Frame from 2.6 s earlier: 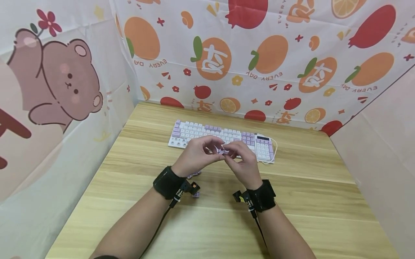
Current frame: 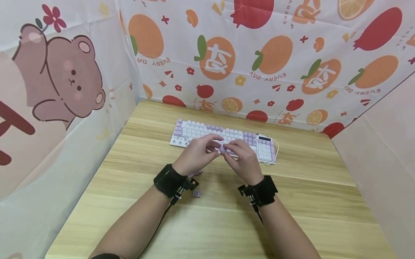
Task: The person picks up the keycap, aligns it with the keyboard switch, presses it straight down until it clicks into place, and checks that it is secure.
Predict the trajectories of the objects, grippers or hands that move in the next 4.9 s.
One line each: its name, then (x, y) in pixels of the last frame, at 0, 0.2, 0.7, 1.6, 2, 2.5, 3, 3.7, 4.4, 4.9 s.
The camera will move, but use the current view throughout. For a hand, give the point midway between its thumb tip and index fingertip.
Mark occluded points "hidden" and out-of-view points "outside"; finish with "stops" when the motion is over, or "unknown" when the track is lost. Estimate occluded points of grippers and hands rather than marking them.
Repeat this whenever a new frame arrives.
small white keycap: hidden hidden hidden hidden hidden (199, 157) (206, 154) (219, 150) (223, 149) (224, 150)
left hand: (212, 147) (209, 145) (208, 143) (210, 143) (208, 141) (197, 133) (189, 129) (203, 139) (215, 148) (205, 141)
right hand: (212, 150) (216, 145) (210, 150) (213, 152) (209, 156) (192, 157) (187, 163) (206, 149) (210, 149) (227, 143)

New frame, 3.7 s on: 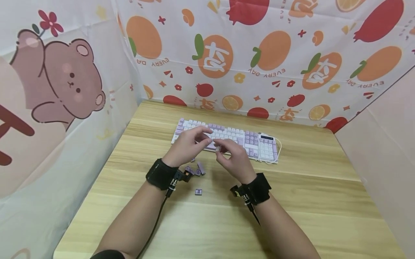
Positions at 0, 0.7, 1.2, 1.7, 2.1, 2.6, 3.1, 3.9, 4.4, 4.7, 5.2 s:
small white keycap: (217, 148) (221, 147) (222, 147) (223, 148) (220, 165) (187, 140) hidden hidden hidden hidden hidden
left hand: (202, 137) (213, 146) (203, 139) (214, 151) (212, 168) (178, 143) (175, 137) (176, 138) (177, 139) (180, 144) (178, 147)
right hand: (205, 147) (209, 147) (226, 140) (213, 148) (209, 160) (211, 157) (214, 157) (212, 160) stops

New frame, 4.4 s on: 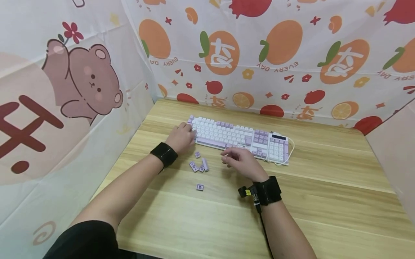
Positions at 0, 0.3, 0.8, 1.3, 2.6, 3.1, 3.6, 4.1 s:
small purple keycap: (197, 155) (197, 155) (197, 155) hidden (222, 152) (228, 151) (230, 151) (228, 156)
left hand: (184, 135) (186, 140) (184, 143) (190, 160) (212, 149) (220, 148) (219, 151) (218, 154)
right hand: (210, 157) (209, 158) (210, 158) (211, 159) (210, 153) (216, 151) (218, 154) (224, 152)

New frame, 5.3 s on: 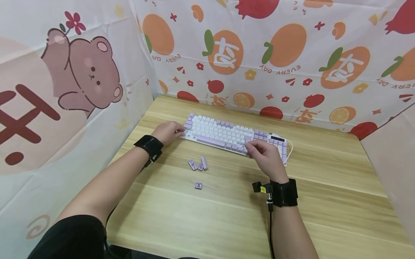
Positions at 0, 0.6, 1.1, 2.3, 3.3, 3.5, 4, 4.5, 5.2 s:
long purple keycap: (204, 163) (204, 163) (204, 163) (204, 163) hidden hidden (226, 157) (233, 156) (235, 162)
left hand: (173, 132) (173, 132) (173, 134) (173, 137) (197, 164) (199, 163) (219, 160) (226, 155) (230, 158)
right hand: (235, 147) (233, 148) (231, 148) (229, 152) (228, 151) (228, 151) (225, 152) (224, 151) (229, 162)

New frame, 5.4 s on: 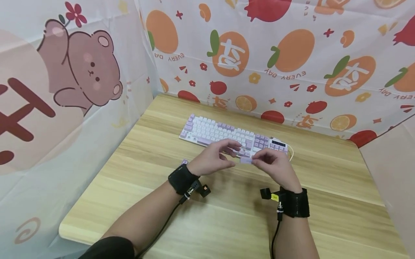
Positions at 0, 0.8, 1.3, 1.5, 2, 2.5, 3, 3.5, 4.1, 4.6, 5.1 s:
long purple keycap: (246, 160) (238, 156) (234, 158) (233, 157) (235, 155) (255, 152) (243, 148) (243, 149) hidden hidden hidden
left hand: (228, 156) (230, 157) (227, 159) (225, 154) (223, 152) (215, 141) (213, 140) (215, 142) (214, 143) (215, 145) (209, 140)
right hand: (242, 161) (236, 153) (229, 154) (225, 155) (223, 155) (243, 151) (232, 148) (233, 150) (233, 153) stops

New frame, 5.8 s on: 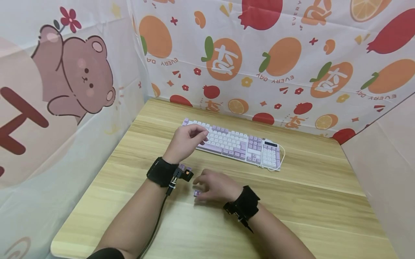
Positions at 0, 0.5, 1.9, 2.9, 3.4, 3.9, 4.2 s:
small purple keycap: (197, 193) (201, 188) (230, 155) (231, 160) (225, 164) (183, 140) (182, 139)
left hand: (197, 133) (197, 134) (224, 156) (222, 160) (214, 166) (175, 142) (173, 141)
right hand: (184, 193) (189, 191) (216, 156) (223, 157) (217, 162) (216, 164) (215, 165)

